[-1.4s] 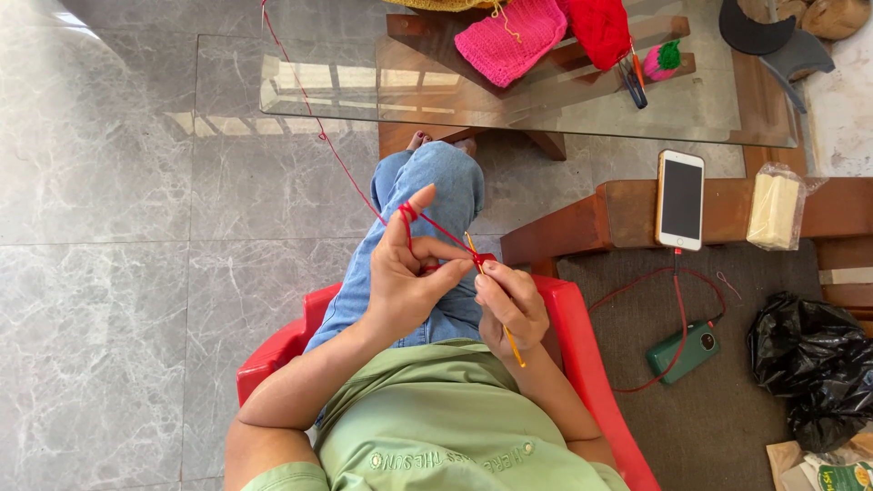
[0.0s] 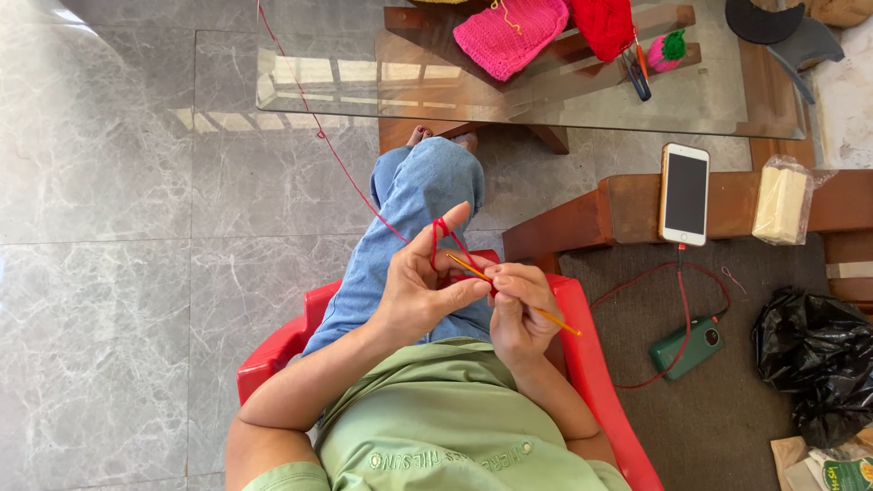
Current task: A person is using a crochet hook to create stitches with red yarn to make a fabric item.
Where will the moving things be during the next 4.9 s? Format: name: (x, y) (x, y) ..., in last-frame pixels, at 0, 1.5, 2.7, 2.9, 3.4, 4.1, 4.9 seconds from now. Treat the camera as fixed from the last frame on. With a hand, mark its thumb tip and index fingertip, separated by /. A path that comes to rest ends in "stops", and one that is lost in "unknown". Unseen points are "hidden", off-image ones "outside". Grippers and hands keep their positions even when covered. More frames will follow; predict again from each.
orange crochet hook: (513, 293) (559, 321) (534, 280) (570, 292) (531, 287) (524, 320) (546, 323)
red crochet piece with yarn: (491, 286) (478, 300) (482, 305) (518, 321) (498, 312) (491, 301) (483, 291)
left hand: (492, 292)/(469, 206) (477, 302)/(483, 234) (443, 312)/(454, 295) (459, 276)/(447, 271) (450, 352)/(443, 197) (490, 304)/(421, 201) (480, 299)/(437, 194)
right hand: (505, 291)/(498, 282) (554, 321)/(538, 310) (555, 272)/(536, 276) (591, 274)/(571, 285) (550, 278)/(530, 284) (505, 315)/(498, 302) (542, 328)/(529, 310)

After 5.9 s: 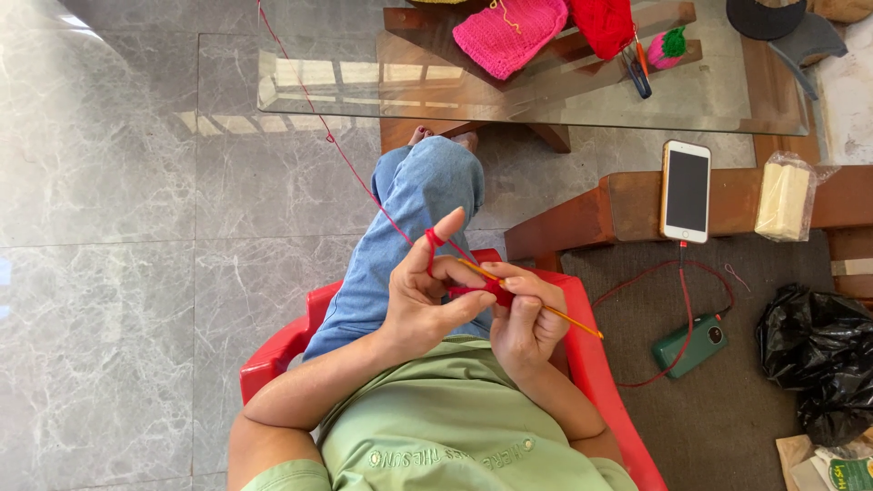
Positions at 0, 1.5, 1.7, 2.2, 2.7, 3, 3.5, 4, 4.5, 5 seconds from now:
orange crochet hook: (531, 297) (544, 280) (551, 277) (560, 289) (561, 296) (556, 316) (512, 302) (557, 309) (536, 293) (544, 306)
red crochet piece with yarn: (491, 292) (498, 296) (496, 297) (500, 300) (502, 300) (501, 299) (485, 278) (500, 300) (497, 290) (502, 325)
left hand: (495, 300)/(461, 213) (482, 297)/(489, 229) (477, 292)/(485, 229) (476, 292)/(486, 235) (469, 290)/(484, 243) (468, 286)/(482, 250) (475, 282)/(469, 227) (472, 284)/(469, 254) (483, 297)/(484, 272) (461, 260)/(454, 209)
right hand: (532, 297)/(513, 288) (563, 276)/(541, 275) (570, 275)/(547, 275) (572, 287)/(551, 286) (566, 294)/(546, 291) (547, 310)/(532, 300) (503, 307)/(497, 288) (560, 309)/(539, 303) (546, 291)/(523, 284) (562, 296)/(535, 305)

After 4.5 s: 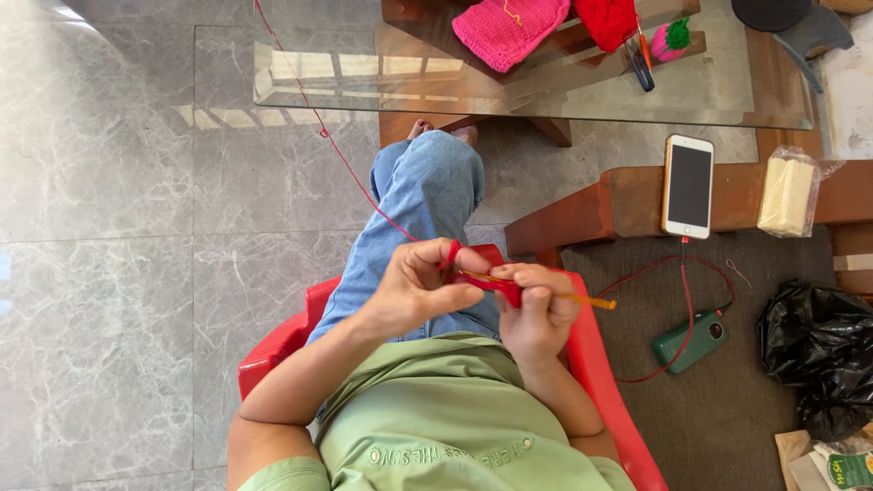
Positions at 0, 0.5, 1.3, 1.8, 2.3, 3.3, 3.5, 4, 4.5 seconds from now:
orange crochet hook: (536, 289) (544, 303) (515, 325) (526, 304) (567, 332) (539, 305) (530, 308) (503, 315) (536, 319)
red crochet piece with yarn: (496, 286) (502, 321) (477, 291) (492, 301) (496, 305) (495, 302) (491, 298) (484, 291) (483, 295)
left hand: (483, 294)/(483, 268) (460, 256)/(453, 204) (486, 304)/(414, 191) (483, 307)/(445, 192) (480, 311)/(463, 203) (487, 308)/(472, 217) (493, 311)/(470, 211) (485, 304)/(459, 218) (478, 298)/(452, 201)
right hand: (546, 288)/(523, 280) (563, 293)/(536, 301) (504, 322)/(496, 308) (540, 314)/(514, 296) (573, 331)/(551, 315) (549, 307)/(531, 298) (529, 310)/(514, 295) (486, 306)/(485, 296) (530, 330)/(512, 307)

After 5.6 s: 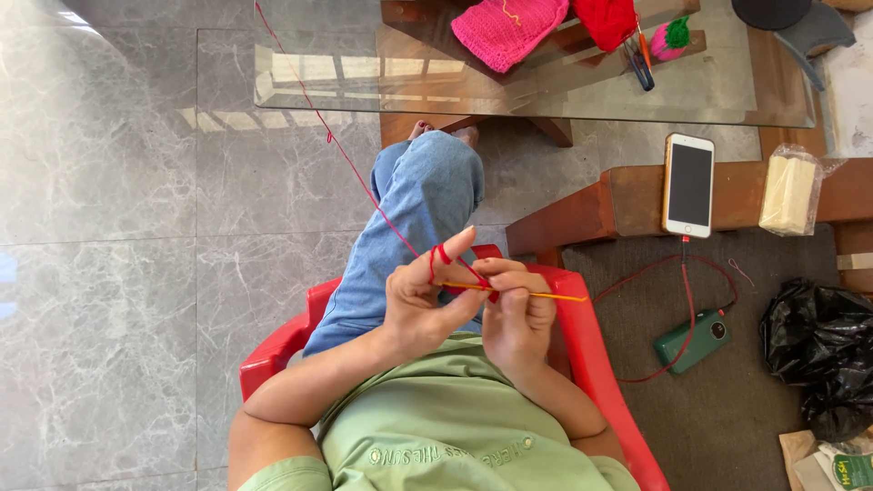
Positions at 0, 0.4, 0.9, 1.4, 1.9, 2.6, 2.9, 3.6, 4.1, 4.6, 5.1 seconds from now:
orange crochet hook: (513, 292) (530, 323) (550, 274) (558, 284) (562, 312) (522, 302) (557, 310) (511, 282) (548, 288) (514, 301) (503, 311)
red crochet piece with yarn: (491, 292) (501, 289) (496, 293) (498, 297) (502, 298) (493, 285) (501, 296) (485, 285) (505, 312) (488, 301) (477, 279)
left hand: (487, 293)/(468, 229) (486, 298)/(487, 241) (476, 282)/(480, 239) (472, 286)/(483, 248) (472, 283)/(484, 250) (474, 278)/(471, 227) (469, 281)/(470, 251) (485, 288)/(483, 243) (464, 265)/(443, 266) (488, 304)/(430, 192) (480, 293)/(447, 204)
right hand: (525, 292)/(503, 288) (522, 319)/(520, 304) (566, 275)/(543, 272) (571, 280)/(550, 278) (551, 299)/(539, 292) (521, 308)/(507, 287) (554, 303)/(536, 298) (516, 279)/(496, 281) (569, 276)/(543, 287) (515, 300)/(498, 294) (483, 301)/(480, 288)

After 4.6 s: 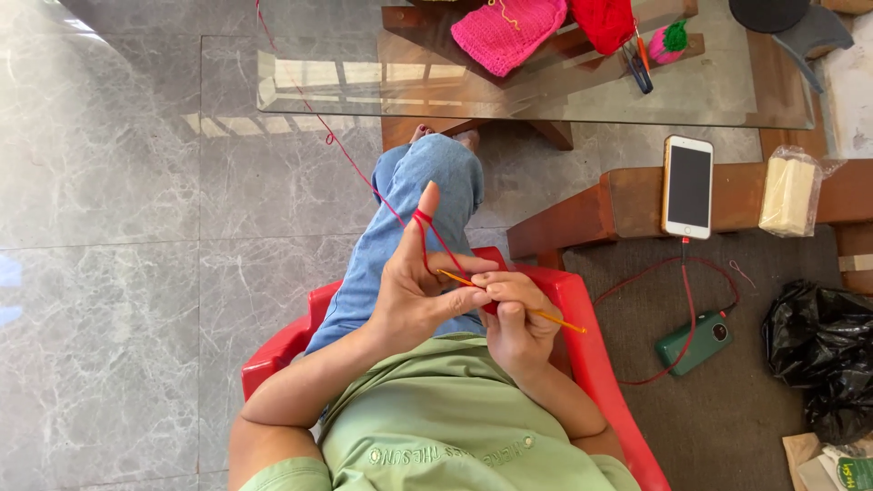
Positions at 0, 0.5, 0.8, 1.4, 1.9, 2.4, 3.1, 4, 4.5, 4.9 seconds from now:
orange crochet hook: (513, 300) (502, 310) (518, 302) (559, 324) (530, 312) (502, 310) (549, 327) (547, 274) (538, 303) (539, 316)
red crochet piece with yarn: (487, 300) (476, 279) (487, 295) (476, 302) (488, 302) (479, 289) (464, 302) (504, 293) (501, 302) (503, 294)
left hand: (487, 303)/(429, 193) (479, 292)/(446, 204) (481, 303)/(448, 202) (475, 303)/(476, 234) (490, 317)/(482, 239) (480, 301)/(465, 225) (464, 297)/(476, 242) (456, 285)/(452, 284) (491, 328)/(453, 202) (483, 310)/(484, 233)
right hand: (514, 299)/(497, 293) (482, 300)/(479, 288) (517, 310)/(499, 296) (556, 324)/(535, 315) (533, 320)/(511, 303) (494, 317)/(485, 299) (549, 332)/(527, 316) (562, 267)/(539, 270) (530, 302)/(514, 294) (544, 323)/(528, 311)

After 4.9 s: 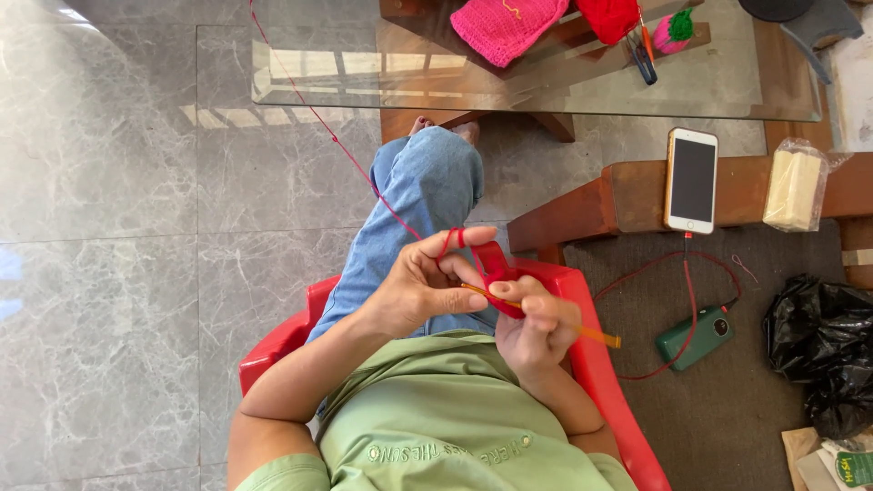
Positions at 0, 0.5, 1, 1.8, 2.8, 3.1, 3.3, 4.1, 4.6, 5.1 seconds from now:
orange crochet hook: (540, 314) (533, 334) (552, 274) (564, 286) (515, 309) (549, 329) (559, 300) (523, 306) (493, 305) (554, 314)
red crochet piece with yarn: (505, 292) (513, 287) (503, 294) (508, 296) (490, 280) (503, 297) (502, 294) (495, 300) (475, 280) (483, 286)
left hand: (484, 308)/(485, 229) (485, 289)/(479, 220) (477, 289)/(475, 221) (476, 286)/(474, 223) (478, 286)/(469, 223) (473, 277)/(465, 229) (470, 272)/(467, 230) (487, 297)/(482, 232) (480, 289)/(464, 220) (478, 290)/(471, 229)
right hand: (546, 321)/(529, 309) (522, 331)/(520, 314) (575, 273)/(550, 270) (578, 284)/(558, 280) (510, 319)/(502, 296) (541, 325)/(532, 307) (566, 299)/(548, 295) (516, 302)/(511, 292) (484, 300)/(480, 296) (553, 319)/(531, 302)

